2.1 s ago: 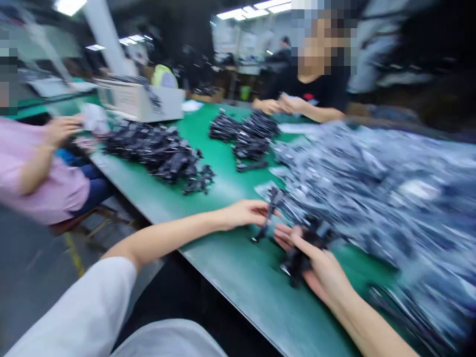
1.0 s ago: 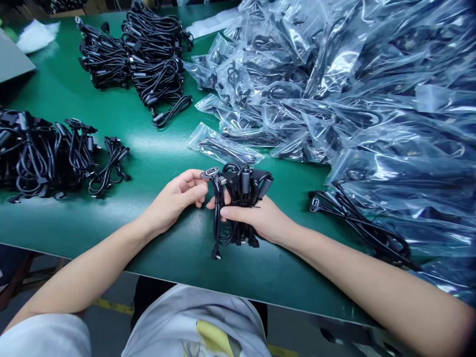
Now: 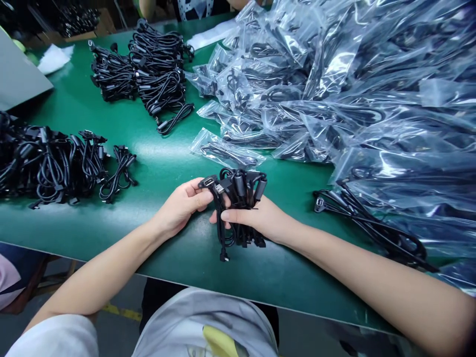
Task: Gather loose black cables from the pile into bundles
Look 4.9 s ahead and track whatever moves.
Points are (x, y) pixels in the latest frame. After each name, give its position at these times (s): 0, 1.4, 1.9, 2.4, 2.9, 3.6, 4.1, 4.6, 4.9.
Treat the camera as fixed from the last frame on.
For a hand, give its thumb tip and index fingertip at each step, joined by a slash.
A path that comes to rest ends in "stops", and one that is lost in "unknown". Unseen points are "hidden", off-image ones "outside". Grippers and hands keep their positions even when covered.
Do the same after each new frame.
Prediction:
bundle of black cables: (238, 206) (234, 206) (238, 205) (238, 206) (253, 187) (252, 187) (253, 189) (243, 200) (248, 206)
coiled black cable: (116, 175) (116, 175) (116, 175) (116, 175) (116, 175) (116, 175) (116, 175) (124, 164) (167, 167)
left hand: (220, 193)/(214, 194) (212, 188)/(201, 175) (202, 182)/(202, 173) (201, 179)/(204, 173) (224, 228)/(213, 227) (222, 222)/(215, 226) (223, 225)/(216, 227) (131, 165)/(124, 154) (156, 163)/(155, 149)
right hand: (217, 216)/(226, 212) (216, 217)/(220, 212) (219, 214)/(225, 204) (217, 218)/(226, 207) (232, 193)/(244, 184) (231, 193)/(241, 185) (232, 196)/(236, 188) (226, 202)/(226, 188) (224, 204)/(224, 194)

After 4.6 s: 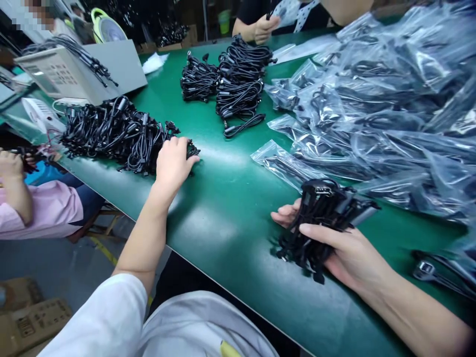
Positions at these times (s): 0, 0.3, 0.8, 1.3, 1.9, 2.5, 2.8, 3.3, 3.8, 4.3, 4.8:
bundle of black cables: (318, 226) (327, 235) (316, 230) (307, 229) (306, 230) (318, 220) (327, 221) (326, 217) (328, 217) (324, 218) (313, 209)
coiled black cable: (187, 154) (231, 168) (281, 216) (275, 214) (275, 214) (279, 206) (288, 203) (286, 198) (285, 197) (284, 194) hidden
left hand: (197, 156)/(194, 146) (230, 160)/(230, 148) (273, 195)/(267, 178) (274, 196)/(259, 179) (272, 182)/(267, 186) (277, 191)/(264, 169) (288, 244)/(273, 221) (282, 249)/(269, 240) (278, 241)/(269, 240) (280, 239)/(269, 238) (279, 250)/(273, 244)
right hand: (296, 220)/(295, 206) (296, 222)/(292, 212) (284, 227)/(285, 221) (279, 226)/(284, 227) (277, 227)/(284, 230) (292, 219)/(293, 213) (299, 218)/(302, 209) (300, 218)/(304, 208) (305, 221)/(306, 211) (305, 221)/(302, 207) (295, 213)/(294, 200)

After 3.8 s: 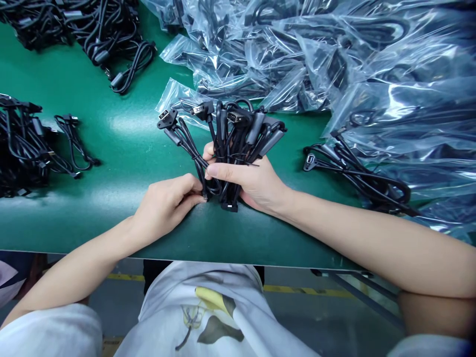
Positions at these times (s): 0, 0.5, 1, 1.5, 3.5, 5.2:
bundle of black cables: (231, 152) (228, 154) (211, 152) (83, 33) hidden hidden
large pile of black cables: (26, 147) (26, 147) (26, 147) (26, 147) (34, 153) (9, 136)
small bunch of black cables: hidden hidden (76, 147) (76, 147) hidden (143, 168)
left hand: (204, 196)/(197, 198) (204, 193)/(198, 196) (204, 206)/(199, 202) (209, 225)/(210, 217) outside (164, 200)/(154, 162)
right hand: (205, 169)/(208, 156) (204, 170)/(204, 154) (196, 165)/(197, 149) (110, 58)/(86, 24) (73, 148)/(97, 143) (204, 198)/(195, 197)

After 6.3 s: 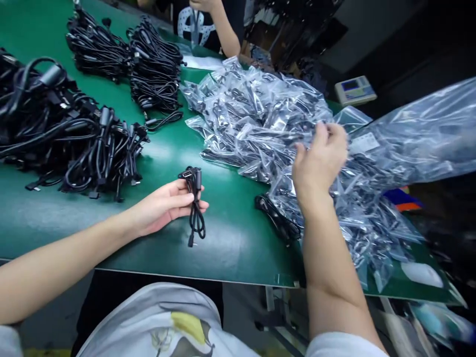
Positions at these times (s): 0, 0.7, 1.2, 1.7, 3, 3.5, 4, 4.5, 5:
small bunch of black cables: (195, 202) (208, 202) (197, 208) (197, 210) (198, 208) (201, 206) (224, 191) (229, 193) (235, 198)
left hand: (197, 196)/(200, 188) (199, 192)/(195, 179) (200, 198)/(193, 198) (199, 209)/(192, 206) (201, 208)/(194, 203) (202, 202)/(195, 195) (209, 222)/(199, 222) (214, 223)/(216, 228) (217, 226)/(216, 232)
right hand: (294, 146)/(306, 129) (203, 207)/(212, 214) (202, 216)/(198, 219) (205, 216)/(199, 217) (202, 215)/(198, 215) (203, 211)/(198, 213) (213, 196)/(218, 193) (221, 192)/(218, 195) (227, 208)/(222, 209)

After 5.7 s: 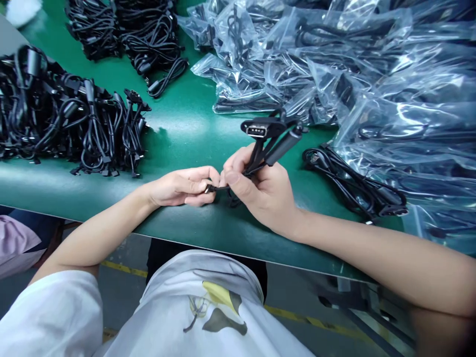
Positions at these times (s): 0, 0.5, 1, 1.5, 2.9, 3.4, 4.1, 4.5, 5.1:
small bunch of black cables: (258, 157) (255, 159) (268, 135) (252, 155) (234, 167) (229, 176) stops
left hand: (214, 186)/(215, 190) (212, 171)/(213, 177) (195, 157)/(199, 160) (129, 128)/(127, 105) (211, 180)/(204, 171) (204, 168)/(212, 146) (204, 162)/(210, 157) (202, 161)/(207, 153) (206, 166)/(192, 151)
right hand: (220, 175)/(234, 179) (218, 158)/(231, 175) (235, 134)/(233, 146) (218, 151)/(212, 159) (212, 158)/(213, 166) (210, 165)/(213, 174) (207, 174)/(212, 183) (206, 171)/(207, 182) (203, 182)/(208, 172)

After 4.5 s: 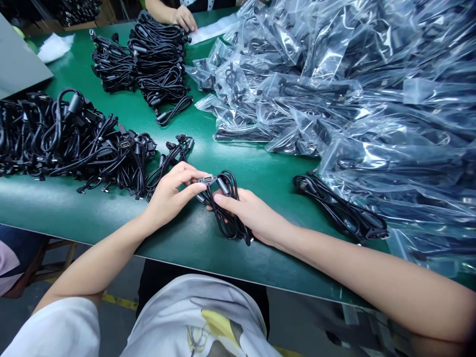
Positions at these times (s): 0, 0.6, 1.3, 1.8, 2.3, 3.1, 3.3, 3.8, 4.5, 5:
small bunch of black cables: (230, 204) (230, 201) (226, 202) (237, 186) (244, 178) (254, 180) (254, 177) (252, 184) (238, 193) (231, 207)
coiled black cable: (180, 152) (180, 152) (180, 152) (180, 152) (180, 152) (180, 152) (182, 152) (208, 175) (223, 180) (209, 196)
left hand: (206, 185)/(210, 177) (210, 189)/(197, 174) (209, 185)/(199, 177) (220, 205)/(216, 204) (225, 221)/(218, 214) (219, 207)/(217, 205) (199, 178)/(194, 161) (201, 183)/(196, 175) (223, 205)/(225, 193) (197, 181)/(209, 180)
right hand: (210, 194)/(210, 203) (208, 204)/(211, 195) (208, 198)/(211, 206) (223, 177)/(223, 177) (230, 175)/(230, 172) (231, 177)/(232, 181) (228, 173)/(234, 175) (233, 164)/(233, 169) (215, 188)/(214, 185) (205, 215)/(210, 211)

